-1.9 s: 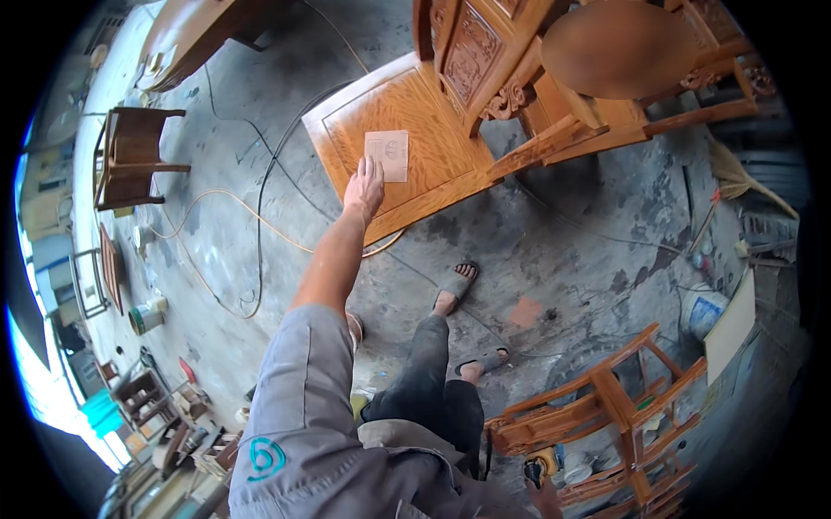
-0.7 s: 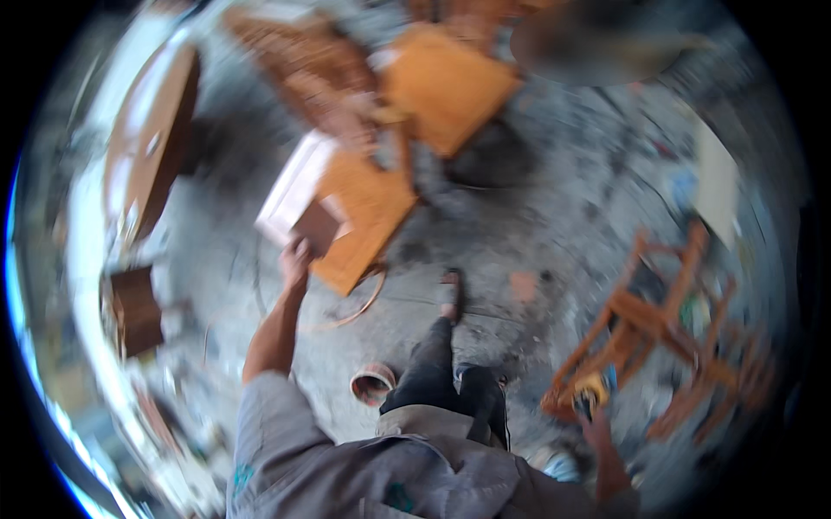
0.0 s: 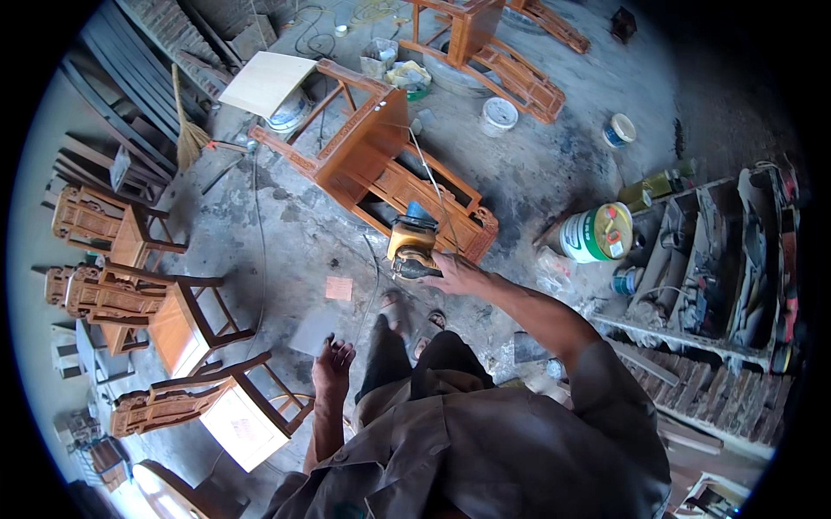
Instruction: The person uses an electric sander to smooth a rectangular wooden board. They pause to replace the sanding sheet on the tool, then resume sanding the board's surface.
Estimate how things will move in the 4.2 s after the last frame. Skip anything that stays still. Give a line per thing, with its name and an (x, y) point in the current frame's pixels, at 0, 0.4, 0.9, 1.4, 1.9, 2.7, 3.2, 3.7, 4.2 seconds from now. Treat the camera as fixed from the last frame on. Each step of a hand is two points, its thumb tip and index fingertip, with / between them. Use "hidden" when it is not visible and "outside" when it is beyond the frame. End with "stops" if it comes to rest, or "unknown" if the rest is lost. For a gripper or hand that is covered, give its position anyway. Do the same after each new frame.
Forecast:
yellow electric palm sander: (413, 245) (428, 205) (466, 184) (496, 141) (551, 108) (470, 4) outside (447, 1) (464, 20)
gray sandpaper sheet with tan back: (316, 332) (335, 227) (405, 140) (432, 100) (498, 57) outside outside (400, 11) (416, 33)
left hand: (323, 342)/(330, 335) (356, 237)/(363, 227) (424, 161)/(434, 157) (459, 123)/(460, 127) (520, 81)/(524, 85) outside/(445, 3) (407, 23)/(406, 22) (441, 30)/(427, 27) (452, 38)/(446, 41)
right hand: (422, 282)/(431, 259) (443, 251)/(442, 223) (480, 236)/(476, 211) (549, 176)/(524, 179) (576, 114)/(569, 134) outside outside (409, 2)/(410, 9) (422, 24)/(426, 31)

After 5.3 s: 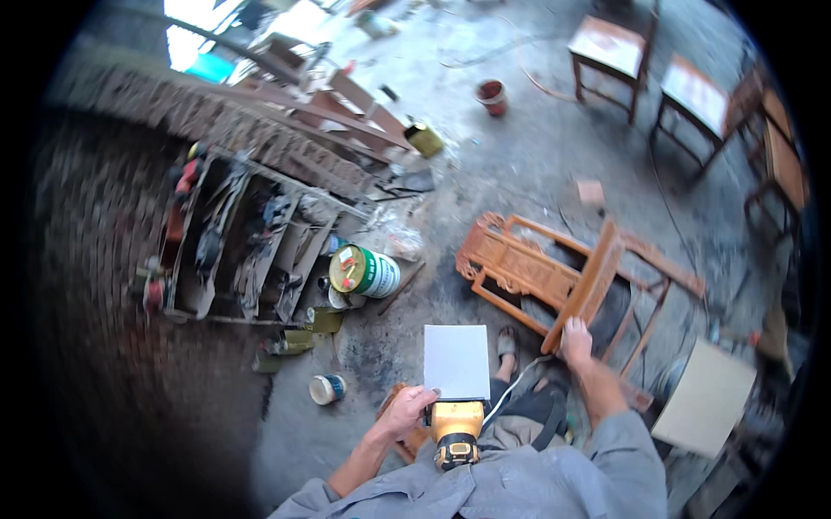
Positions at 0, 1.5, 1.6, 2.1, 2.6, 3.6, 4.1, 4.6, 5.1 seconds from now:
yellow electric palm sander: (457, 426) (501, 441) (502, 442) (472, 448) (460, 451) (494, 417) (487, 413) (489, 416) (488, 423)
gray sandpaper sheet with tan back: (457, 362) (509, 369) (509, 368) (470, 378) (451, 388) (540, 339) (529, 335) (534, 337) (543, 345)
small metal clip: hidden (529, 405) (529, 406) (493, 413) (476, 418) hidden hidden hidden hidden
left hand: (437, 395)/(444, 401) (485, 401)/(494, 408) (486, 400)/(494, 408) (446, 412)/(456, 420) (431, 421)/(440, 428) (498, 370)/(495, 382) (494, 367)/(484, 381) (496, 367)/(492, 381) (498, 375)/(506, 386)
right hand: (566, 333)/(570, 323) (534, 414)/(536, 409) (536, 412)/(537, 408) (585, 326)/(585, 322) (573, 320)/(576, 316) (513, 385)/(519, 378) (504, 377)/(510, 371) (504, 383)/(511, 377) (510, 389)/(519, 385)

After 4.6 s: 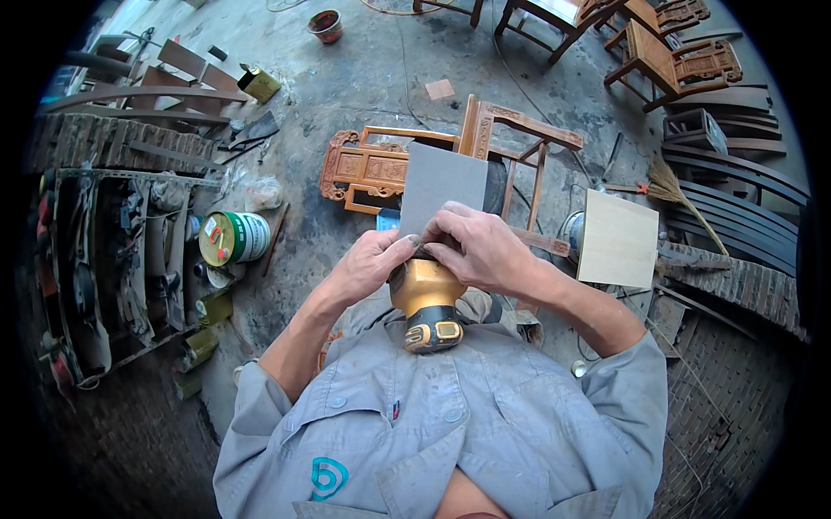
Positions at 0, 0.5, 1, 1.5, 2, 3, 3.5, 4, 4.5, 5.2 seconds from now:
yellow electric palm sander: (427, 297) (432, 303) (433, 303) (432, 303) (432, 306) (430, 306) (426, 310) (420, 310) (377, 288) (395, 309)
gray sandpaper sheet with tan back: (441, 192) (454, 195) (456, 198) (443, 205) (442, 209) (431, 212) (426, 218) (410, 220) (343, 231) (384, 240)
small metal clip: hidden hidden hidden (460, 253) (459, 259) (455, 261) (454, 267) (442, 262) hidden hidden
left hand: (411, 240)/(411, 261) (419, 244)/(430, 258) (417, 243)/(428, 261) (407, 242)/(416, 261) (410, 244)/(415, 266) (403, 247)/(405, 273) (399, 253)/(393, 282) (383, 260)/(393, 277) (333, 254)/(360, 246) (352, 233)/(400, 246)
right hand: (431, 247)/(434, 240) (440, 254)/(446, 246) (435, 259)/(439, 250) (481, 250)/(475, 244) (482, 253)/(482, 252) (474, 250)/(461, 252) (469, 274)/(437, 259) (448, 285)/(433, 267) (411, 345)/(420, 278) (415, 369)/(430, 342)

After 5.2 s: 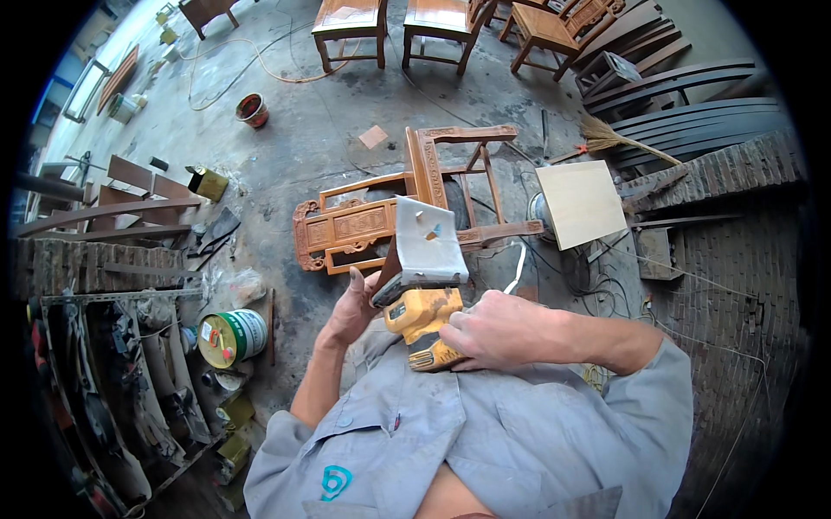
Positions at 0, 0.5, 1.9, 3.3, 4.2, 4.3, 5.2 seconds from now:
yellow electric palm sander: (423, 322) (458, 322) (458, 334) (459, 327) (456, 324) (456, 323) (446, 319)
small metal clip: hidden (429, 286) hidden hidden (506, 260) (506, 260) hidden
left hand: (361, 269)/(403, 271) (436, 305)/(435, 294) (433, 306)/(433, 311) (442, 290)/(443, 296) (435, 284)/(429, 304) (435, 284)/(430, 304) (434, 278)/(432, 286)
right hand: (463, 365)/(466, 335) (511, 284)/(506, 281) (497, 310)/(508, 298) (460, 294)/(453, 282) (512, 263)/(509, 254) (511, 263)/(507, 255) (499, 268)/(490, 278)

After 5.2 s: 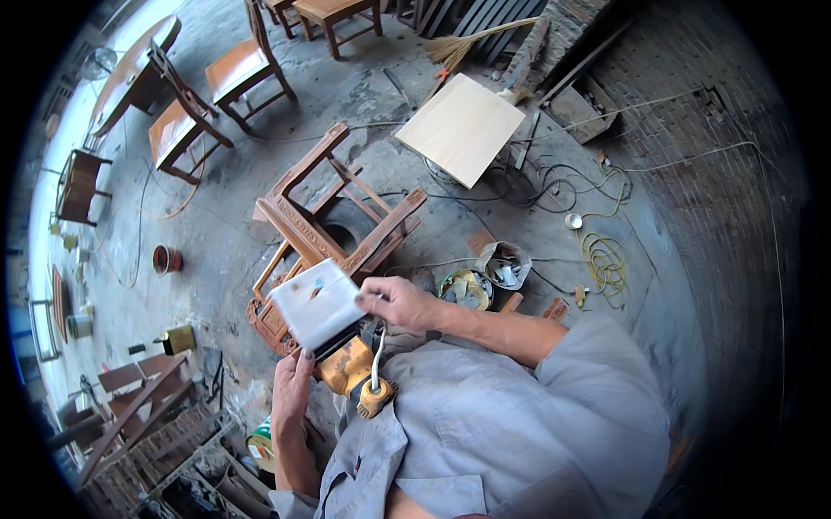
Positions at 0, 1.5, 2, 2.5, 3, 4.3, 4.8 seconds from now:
yellow electric palm sander: (349, 368) (360, 353) (354, 370) (357, 366) (352, 368) (353, 375) (353, 382)
gray sandpaper sheet with tan back: hidden (329, 330) (329, 339) (334, 337) (325, 338) (322, 348) (325, 357)
left hand: (309, 349)/(324, 348) (314, 333)/(334, 325) (317, 356)/(320, 345) (323, 351)/(327, 339) (316, 353)/(318, 340) (315, 361)/(320, 347) (312, 374)/(320, 348)
right hand: (359, 299)/(366, 307) (341, 302)/(353, 303) (340, 324)/(344, 322) (345, 329)/(343, 322) (340, 328)/(334, 323) (330, 342)/(335, 332) (333, 351)/(339, 337)

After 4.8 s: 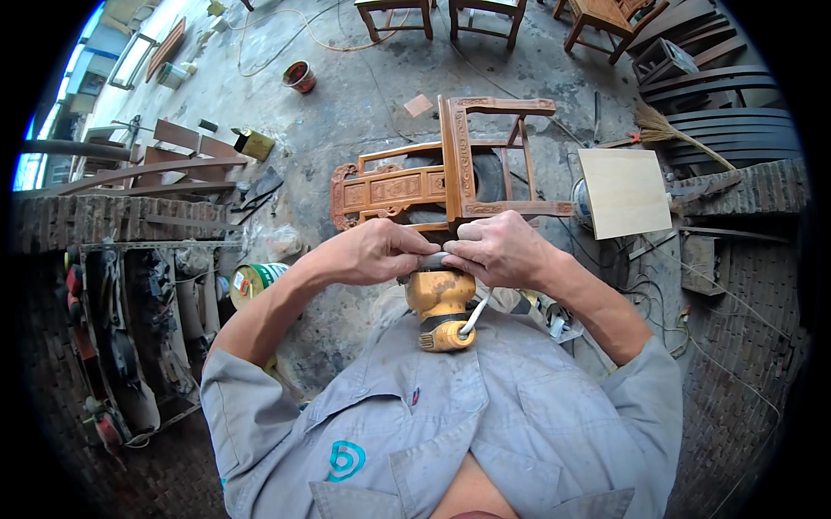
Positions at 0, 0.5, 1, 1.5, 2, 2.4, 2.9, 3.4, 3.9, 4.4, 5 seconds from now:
gray sandpaper sheet with tan back: (436, 261) (432, 261) (438, 263) (441, 265) (454, 260) (455, 257) (451, 255) (460, 256) (427, 256) hidden hidden
small metal clip: hidden hidden hidden hidden (508, 233) (501, 242) (487, 241) (490, 239) (434, 244) (423, 258) (420, 261)
left hand: (413, 265)/(437, 249) (401, 270)/(429, 250) (417, 262)/(429, 254) (418, 264)/(432, 256) (423, 262)/(435, 253) (426, 258)/(438, 251) (428, 257)/(440, 250) (432, 254)/(448, 249) (410, 267)/(443, 244) (414, 269)/(445, 247) (417, 269)/(442, 251)
right hand: (450, 262)/(462, 255) (458, 259)/(445, 251) (471, 264)/(453, 252) (482, 269)/(465, 252) (516, 228)/(496, 217) (505, 233)/(488, 225) (488, 244)/(478, 237) (491, 241)/(480, 233) (440, 251)/(438, 245) (436, 257)/(435, 245) (435, 259)/(427, 247)

